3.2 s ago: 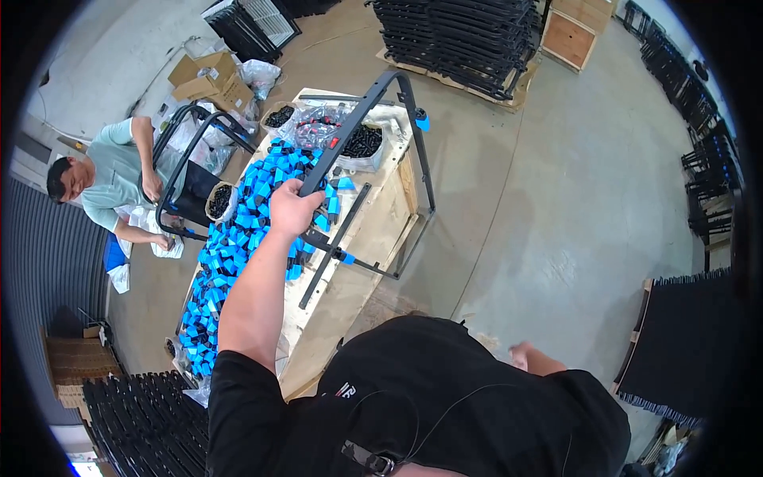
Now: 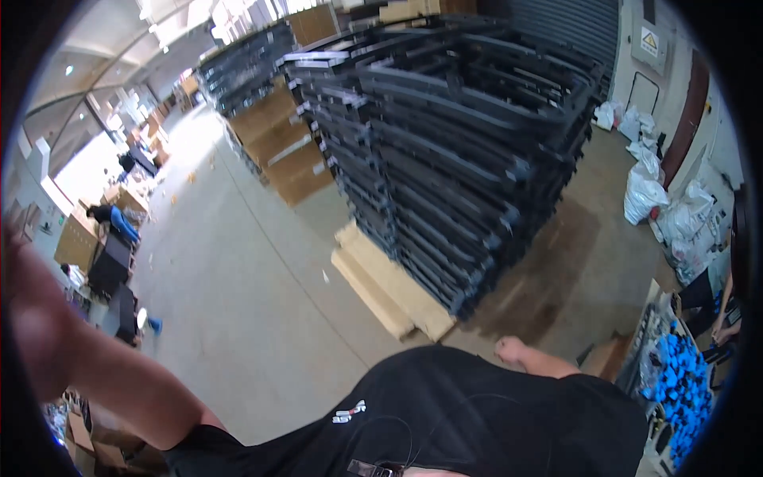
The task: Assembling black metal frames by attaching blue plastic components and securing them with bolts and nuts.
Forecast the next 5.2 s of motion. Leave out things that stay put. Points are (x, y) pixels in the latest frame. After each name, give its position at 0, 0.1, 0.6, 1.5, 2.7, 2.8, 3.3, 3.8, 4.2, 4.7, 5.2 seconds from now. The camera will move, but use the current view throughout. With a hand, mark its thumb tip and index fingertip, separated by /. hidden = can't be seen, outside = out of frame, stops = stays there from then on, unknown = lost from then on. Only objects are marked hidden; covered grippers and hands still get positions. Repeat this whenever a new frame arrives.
black metal frame: (441, 60) (441, 60) (441, 60) (424, 36) (324, 52) (332, 57) (444, 94) (599, 246) (508, 427) outside (592, 469)
right hand: (496, 351)/(498, 355) (495, 350)/(498, 353) (473, 338)/(473, 338) (422, 369)/(429, 376) (408, 100)/(398, 101) (411, 94)/(400, 93) (407, 178)/(398, 201) outside outside unknown

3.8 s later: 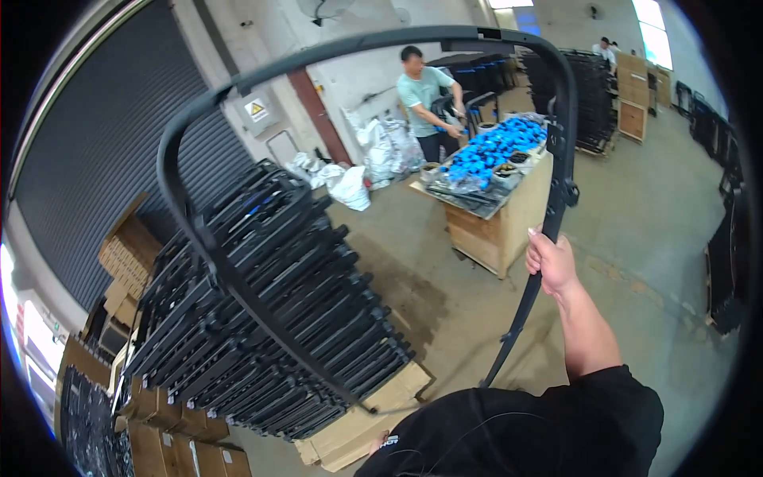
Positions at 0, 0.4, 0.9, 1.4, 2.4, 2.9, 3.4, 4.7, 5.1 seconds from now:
black metal frame: (370, 215) (510, 288) (568, 234) (524, 193) (519, 202) (505, 187) (509, 175) stops
left hand: (379, 429)/(389, 430) (389, 341)/(407, 336) (471, 274)/(482, 275) (439, 192)/(450, 192) (493, 164)/(499, 171) (481, 163)/(487, 168) stops
right hand: (530, 228)/(538, 245) (585, 237)/(585, 229) (572, 175)/(572, 169) (570, 157)/(576, 161) (544, 178)/(545, 180) (539, 131)/(537, 133) (518, 122)/(523, 128) (522, 167)/(522, 168) (523, 165)/(522, 167)

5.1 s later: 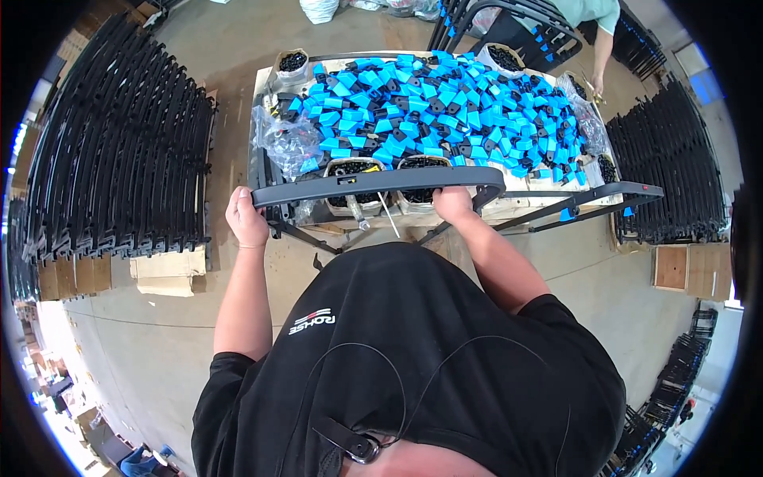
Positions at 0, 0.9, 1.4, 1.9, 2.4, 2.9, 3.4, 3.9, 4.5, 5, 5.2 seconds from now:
handful of black bolts: hidden hidden hidden hidden hidden hidden (440, 239) (472, 266) (486, 275) (479, 274) (473, 265)
left hand: (242, 190)/(253, 199) (243, 192)/(257, 197) (243, 191)/(256, 198) (240, 193)/(254, 199) (240, 190)/(254, 197) (233, 197)/(239, 189) (342, 208)/(339, 201) (351, 202)/(338, 189) (340, 201)/(332, 194) (336, 193)/(333, 188) (352, 190)/(346, 191)
right hand: (438, 190)/(440, 186) (438, 150)/(434, 153) (440, 178)/(439, 175) (440, 178)/(440, 175) (428, 171)/(429, 166) (434, 174)/(437, 174) (437, 229)/(434, 232) (468, 254)/(467, 260) (487, 257)/(485, 260) (482, 258)/(478, 260) (476, 249)/(472, 251)

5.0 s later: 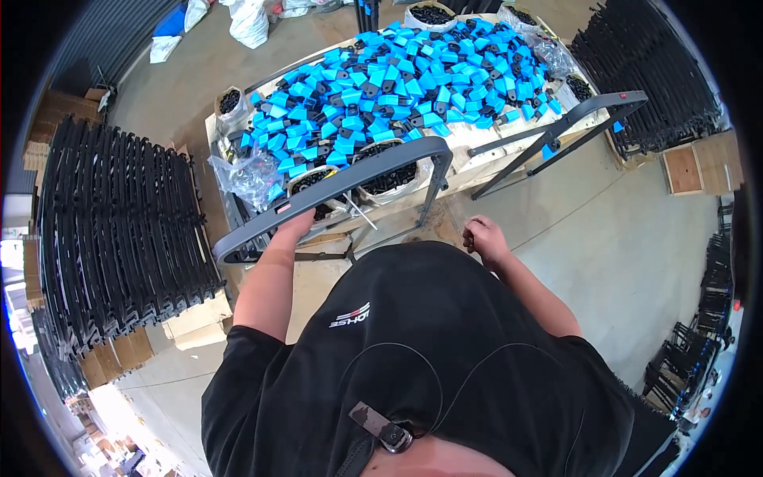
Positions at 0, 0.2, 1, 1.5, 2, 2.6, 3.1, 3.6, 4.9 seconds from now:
handful of black bolts: (470, 242) (458, 235) (466, 223) (507, 202) (507, 206) (451, 242) (481, 248) (474, 228) hidden
blue and black plastic component: hidden hidden hidden hidden (377, 74) (308, 265) (322, 245) (390, 253) (443, 208)
blue and black plastic component: hidden hidden hidden hidden (374, 88) (302, 239) (310, 224) (318, 208) (318, 208)
left hand: (309, 207)/(306, 203) (317, 201)/(314, 204) (344, 140)/(345, 134) (389, 91)/(369, 73) (388, 60)/(383, 71) (299, 233)/(317, 244) (315, 226)/(323, 231) (385, 241)/(386, 240) (447, 207)/(444, 201)
right hand: (468, 225)/(465, 228) (456, 218)/(453, 222) (463, 204)/(461, 215) (504, 190)/(504, 194) (504, 195)/(505, 200) (447, 228)/(449, 235) (477, 234)/(474, 243) (467, 209)/(467, 219) (446, 177)/(445, 194)

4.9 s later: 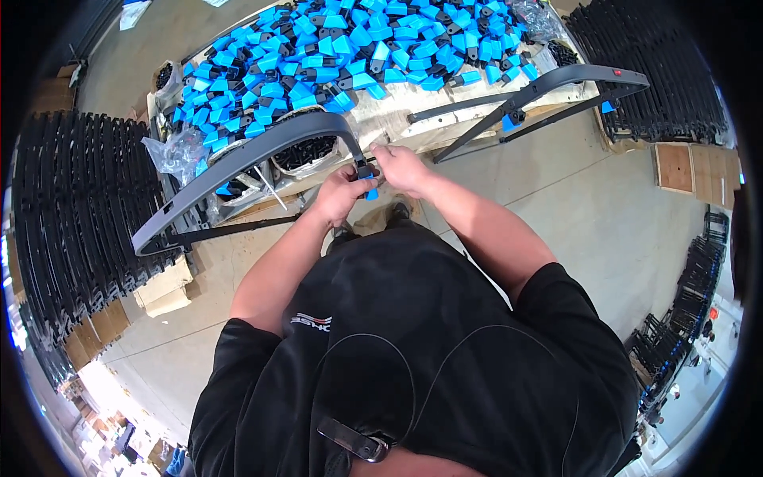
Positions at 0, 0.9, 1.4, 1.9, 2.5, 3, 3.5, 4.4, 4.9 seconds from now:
small black nuts: hidden hidden hidden (339, 185) (344, 188) (349, 190) (348, 180) (346, 165) (348, 165)
blue and black plastic component: (368, 184) (368, 175) (367, 174) (363, 170) (363, 170) (363, 170) (358, 164) stops
left hand: (373, 183)/(373, 174) (369, 178)/(370, 173) (363, 176)/(368, 172) (359, 190)/(352, 177) (371, 200)/(371, 189) (365, 197)/(365, 188) (347, 158)/(350, 164) (348, 162)/(349, 165) (340, 151)/(349, 165)
right hand: (373, 147)/(375, 166) (371, 147)/(371, 155) (371, 141)/(373, 153) (398, 138)/(373, 170) (384, 149)/(362, 169) (376, 159)/(369, 172) (365, 163)/(375, 158) stops

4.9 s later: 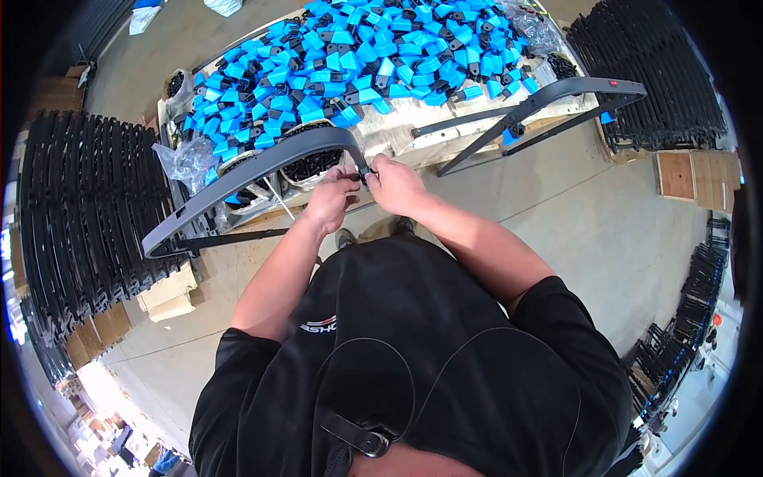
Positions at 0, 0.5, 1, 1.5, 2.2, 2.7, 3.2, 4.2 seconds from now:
blue and black plastic component: (236, 198) (236, 198) (233, 203) (222, 258) (189, 288) (210, 270) (210, 259) (209, 258)
left hand: (346, 164)/(355, 178) (354, 171)/(357, 181) (238, 206)/(229, 186) (239, 253)/(246, 246) (205, 289)/(204, 278) (200, 259)/(203, 256) (200, 252)/(199, 252) (200, 260)/(199, 248)
right hand: (371, 177)/(380, 172) (369, 177)/(380, 172) (392, 194)/(400, 201) (271, 253)/(280, 251) (206, 259)/(199, 271) (215, 271)/(224, 270) (215, 266)/(222, 254) (213, 264)/(216, 261)

